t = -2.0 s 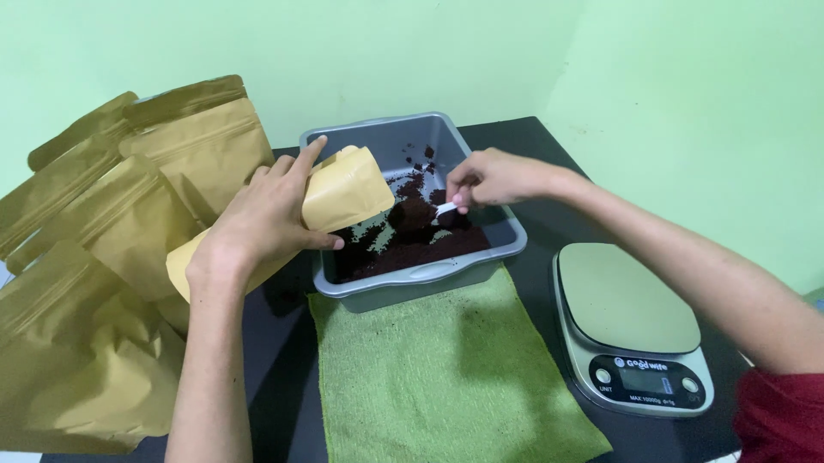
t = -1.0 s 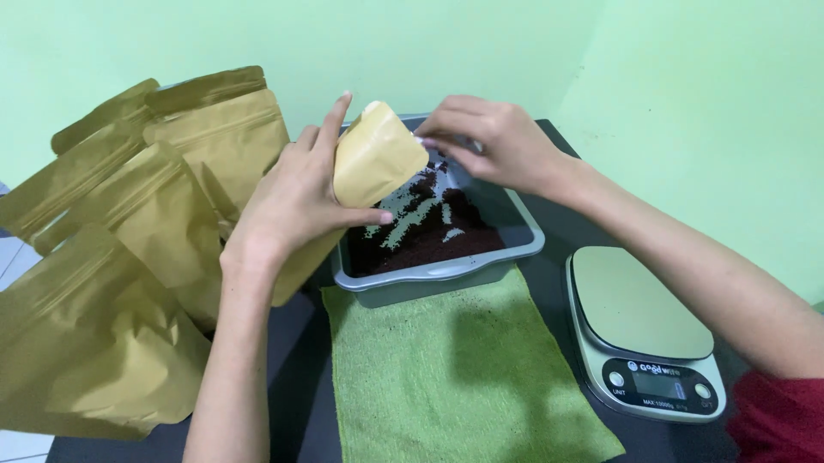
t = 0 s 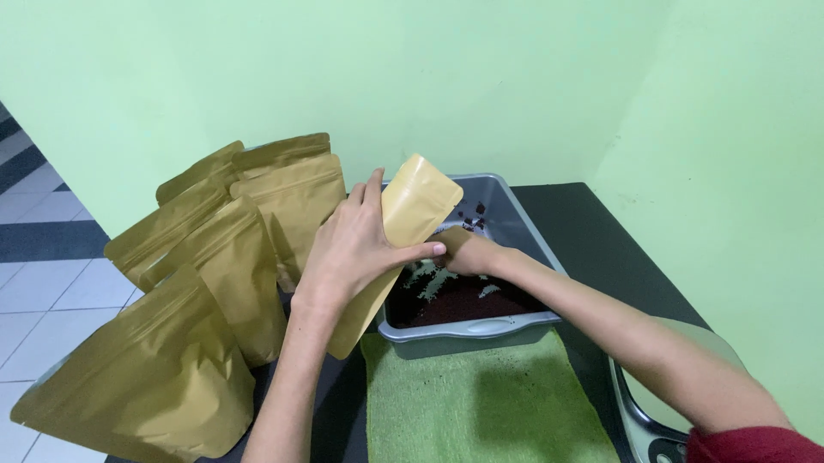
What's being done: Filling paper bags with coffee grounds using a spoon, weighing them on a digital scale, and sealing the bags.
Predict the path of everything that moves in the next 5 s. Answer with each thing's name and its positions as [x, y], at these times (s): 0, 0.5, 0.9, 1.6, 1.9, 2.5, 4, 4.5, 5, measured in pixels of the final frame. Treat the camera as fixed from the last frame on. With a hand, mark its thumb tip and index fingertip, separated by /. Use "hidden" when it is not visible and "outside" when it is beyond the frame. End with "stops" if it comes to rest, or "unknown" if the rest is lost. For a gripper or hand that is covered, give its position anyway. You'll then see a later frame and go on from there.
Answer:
kraft paper pouch: [389, 247] [388, 246] [378, 255] [366, 262] [364, 265] [379, 255] [380, 256] [373, 262] [369, 266]
white plastic spoon: [487, 229] [481, 261] [449, 305] [508, 262] [522, 231] [459, 220] [451, 313] [497, 269] [500, 229]
left hand: [448, 256]/[378, 173] [434, 257]/[394, 191] [419, 281]/[398, 211] [410, 295]/[400, 222] [405, 296]/[404, 224] [423, 280]/[398, 209] [418, 279]/[393, 212] [414, 294]/[404, 222] [410, 294]/[406, 220]
right hand: [434, 259]/[426, 255] [503, 273]/[500, 266] [450, 304]/[456, 307] [523, 257]/[520, 268] [537, 226]/[541, 240] [468, 223]/[459, 218] [457, 307]/[455, 311] [508, 265]/[510, 273] [515, 220]/[522, 234]

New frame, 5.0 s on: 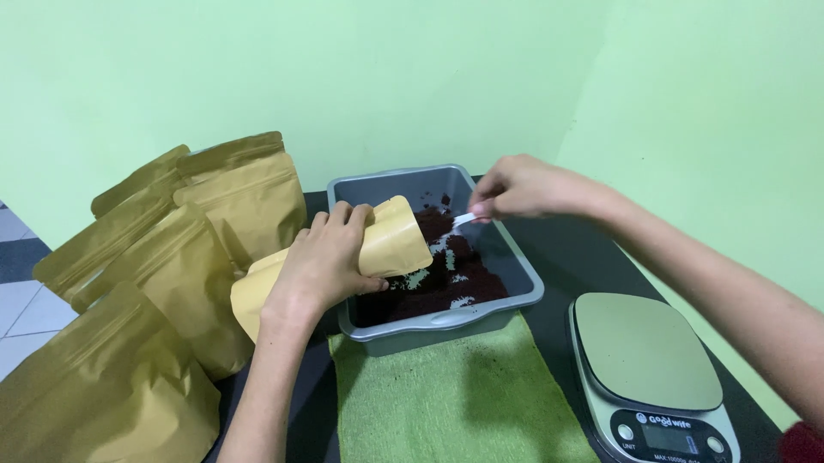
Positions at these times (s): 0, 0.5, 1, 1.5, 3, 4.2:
kraft paper pouch: [332, 266] [336, 256] [333, 244] [328, 241] [330, 269] [329, 268]
white plastic spoon: [461, 220] [411, 201] [444, 231] [457, 233] [445, 280] [399, 224]
left hand: [376, 292]/[367, 217] [381, 273]/[350, 208] [374, 250]/[324, 191] [365, 245]/[315, 184] [363, 303]/[357, 223] [367, 290]/[341, 216]
right hand: [475, 210]/[482, 224] [425, 204]/[418, 199] [462, 232]/[455, 227] [474, 221]/[470, 226] [462, 273]/[458, 284] [423, 217]/[413, 220]

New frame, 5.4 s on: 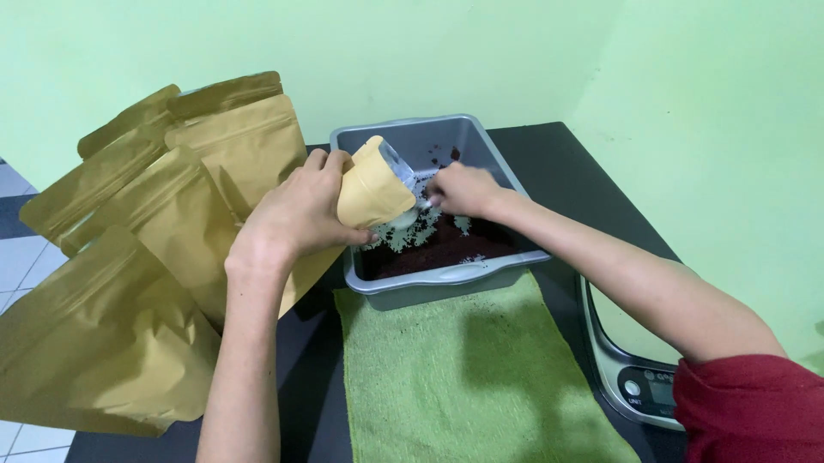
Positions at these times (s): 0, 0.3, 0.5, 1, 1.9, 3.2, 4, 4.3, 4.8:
white plastic spoon: [425, 203] [417, 254] [427, 267] [466, 219] [415, 187] [421, 266] [497, 186] [467, 164] [405, 175]
right hand: [434, 202]/[434, 201] [429, 251]/[430, 254] [422, 264]/[432, 271] [476, 217]/[480, 229] [415, 183]/[411, 184] [420, 263]/[423, 263] [512, 176]/[512, 192] [482, 150]/[490, 172] [424, 178]/[420, 174]

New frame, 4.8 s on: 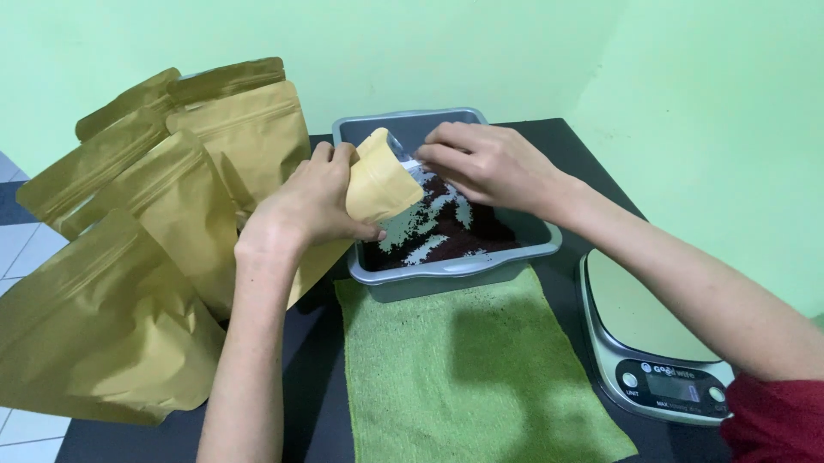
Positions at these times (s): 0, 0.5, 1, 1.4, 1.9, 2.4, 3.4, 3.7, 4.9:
kraft paper pouch: [340, 212] [338, 214] [330, 211] [330, 145] [473, 223] [489, 318] [483, 323] [476, 360] [675, 235]
white plastic spoon: [412, 163] [439, 155] [528, 223] [520, 241] [542, 235] stops
left hand: [379, 240]/[351, 163] [378, 243]/[349, 162] [375, 222]/[334, 173] [413, 165]/[317, 84] [575, 322]/[495, 185] [492, 401]/[467, 328] [441, 359]/[449, 344] [444, 392]/[448, 375] [522, 390]/[517, 380]
right hand: [430, 167]/[427, 163] [470, 163]/[460, 158] [568, 224]/[557, 216] [534, 246]/[520, 220] [626, 356]/[599, 329] [560, 324]/[520, 311] [586, 353]/[578, 343] [552, 394]/[540, 381] [754, 341]/[742, 315]

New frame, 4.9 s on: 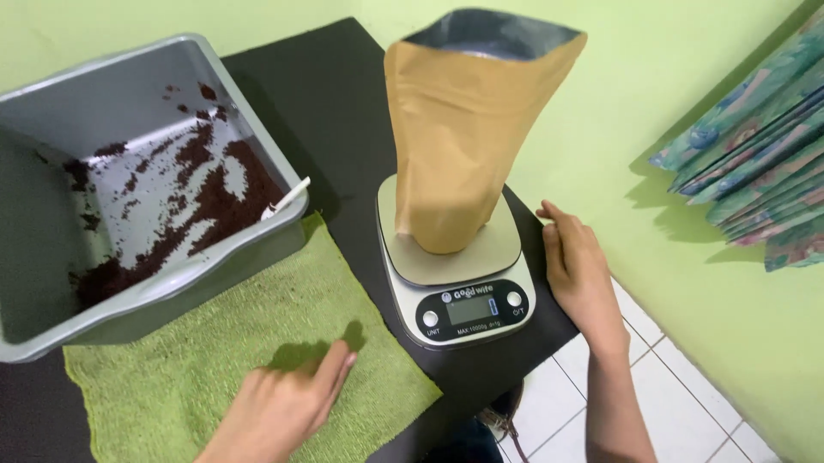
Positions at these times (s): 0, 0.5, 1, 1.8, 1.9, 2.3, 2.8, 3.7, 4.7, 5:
kraft paper pouch: [461, 141] [461, 141] [461, 141] [423, 215] [374, 241] [263, 337] [260, 338] [274, 360] [240, 420] [249, 409]
left hand: [347, 368]/[342, 357] [324, 361]/[334, 349] [343, 358]/[335, 358] [302, 338]/[304, 346] [217, 395]/[233, 395] [148, 439]/[166, 427] [242, 458]/[222, 352] [235, 413]/[237, 379] [163, 446]/[155, 398] [160, 448]/[164, 424]
right hand: [550, 231]/[541, 205] [551, 233]/[539, 219] [552, 231]/[543, 216] [469, 250]/[469, 240] [425, 274]/[420, 263] [306, 355]/[289, 348] [290, 448]/[262, 349] [296, 353]/[288, 341] [265, 378]/[261, 358] [290, 361]/[303, 358]

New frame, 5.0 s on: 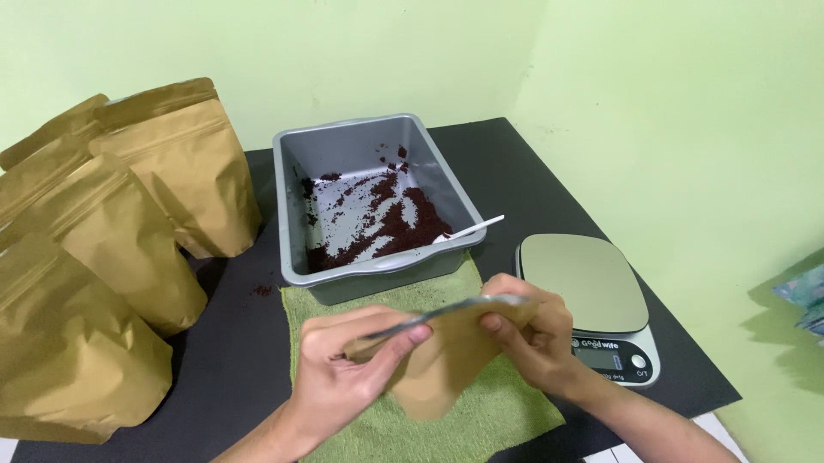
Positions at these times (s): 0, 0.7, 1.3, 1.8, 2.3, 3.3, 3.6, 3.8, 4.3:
kraft paper pouch: [440, 354] [441, 343] [437, 369] [158, 305] [166, 297] stops
kraft paper pouch: [71, 347] [71, 347] [71, 347] [71, 347] [71, 347] [479, 364] [466, 381] [450, 387] [478, 396]
left hand: [424, 338]/[431, 324] [391, 318]/[400, 304] [430, 357]/[426, 338] [114, 278]/[95, 281] outside [495, 366]/[456, 355] [510, 368]/[462, 391] [492, 357]/[494, 364] [479, 386]/[446, 397]
right hand: [491, 320]/[486, 328] [499, 299]/[495, 308] [465, 337]/[455, 327] [480, 326]/[456, 319] [525, 334]/[504, 327] [558, 376]/[559, 342] [502, 338]/[513, 321] [483, 335]/[493, 324] [512, 371]/[512, 388]

